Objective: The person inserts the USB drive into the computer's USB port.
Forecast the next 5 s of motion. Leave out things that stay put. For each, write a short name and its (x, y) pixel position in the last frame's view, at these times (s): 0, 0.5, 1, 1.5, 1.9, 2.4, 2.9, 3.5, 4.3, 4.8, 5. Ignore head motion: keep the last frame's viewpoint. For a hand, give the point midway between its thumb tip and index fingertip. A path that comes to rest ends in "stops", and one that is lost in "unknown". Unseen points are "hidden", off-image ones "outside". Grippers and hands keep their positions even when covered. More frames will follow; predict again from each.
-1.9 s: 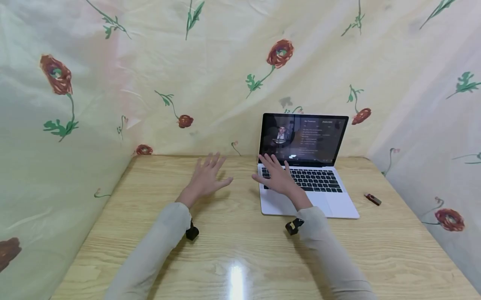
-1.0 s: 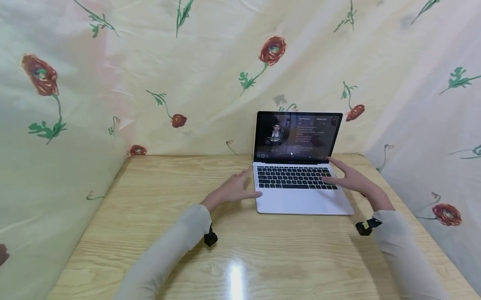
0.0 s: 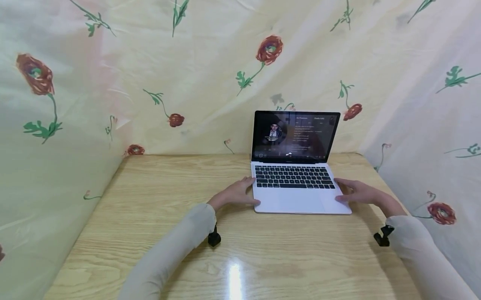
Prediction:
open silver laptop: (297, 163) (297, 163) (290, 163) (277, 163) (267, 162) (255, 163) (243, 163) (230, 164) (219, 164) stops
left hand: (266, 189) (266, 190) (259, 191) (246, 192) (236, 192) (225, 193) unknown
right hand: (343, 189) (340, 189) (333, 188) (320, 189) (311, 188) (301, 189) (289, 189) (277, 190) (267, 191) stops

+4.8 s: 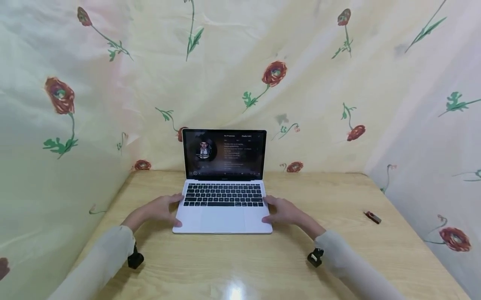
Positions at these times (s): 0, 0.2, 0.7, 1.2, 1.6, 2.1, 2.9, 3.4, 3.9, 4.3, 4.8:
red and black USB drive: (373, 217) (373, 217) (373, 217) (373, 217) (373, 217) (373, 217) (370, 214) (369, 214) (369, 214) (369, 213) (364, 211)
right hand: (270, 208) (271, 209) (280, 200) (320, 188) (345, 191) (359, 197) (374, 209) (379, 213) (379, 217) (378, 216) (374, 213)

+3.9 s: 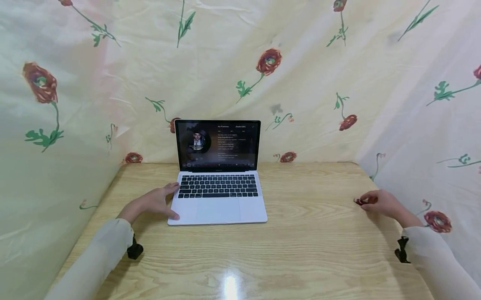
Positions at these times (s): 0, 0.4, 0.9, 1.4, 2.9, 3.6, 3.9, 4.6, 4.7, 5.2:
red and black USB drive: (361, 202) (360, 201) (356, 199) (350, 193) (314, 179) (296, 179) (288, 180) (274, 182) (273, 182) (270, 184)
right hand: (370, 205) (368, 204) (365, 201) (357, 195) (322, 179) (303, 181) (295, 182) (283, 184) (282, 185) (277, 186)

